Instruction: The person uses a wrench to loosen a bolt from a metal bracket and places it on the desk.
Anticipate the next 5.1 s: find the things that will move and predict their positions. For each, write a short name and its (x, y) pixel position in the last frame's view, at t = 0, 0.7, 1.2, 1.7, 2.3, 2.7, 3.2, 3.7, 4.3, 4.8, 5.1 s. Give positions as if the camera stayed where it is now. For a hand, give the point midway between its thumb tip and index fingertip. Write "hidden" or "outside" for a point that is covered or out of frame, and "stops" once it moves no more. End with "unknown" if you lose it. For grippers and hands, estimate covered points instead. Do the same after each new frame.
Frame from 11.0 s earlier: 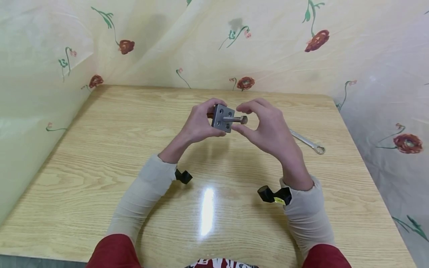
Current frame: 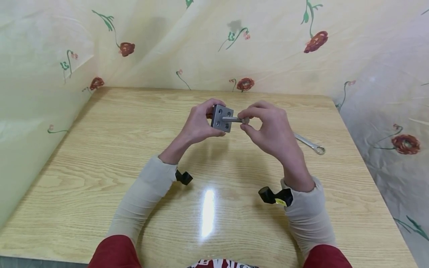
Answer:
right hand: (248, 122) (251, 116) (249, 121) (249, 122) (251, 118) (249, 119) (250, 120) (249, 112) (249, 120) (248, 119) (247, 117)

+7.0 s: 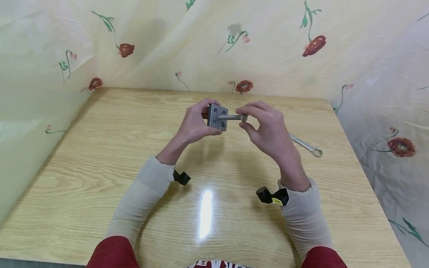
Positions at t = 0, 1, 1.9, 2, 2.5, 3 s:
gray square metal bracket: (217, 117) (218, 119) (199, 107) (197, 108) (191, 108) hidden
silver hex bolt: (232, 118) (233, 119) (243, 104) (240, 105) (229, 113) hidden
left hand: (228, 119) (228, 120) (209, 108) (206, 109) (200, 110) unknown
right hand: (245, 119) (247, 119) (258, 102) (255, 103) (243, 110) unknown

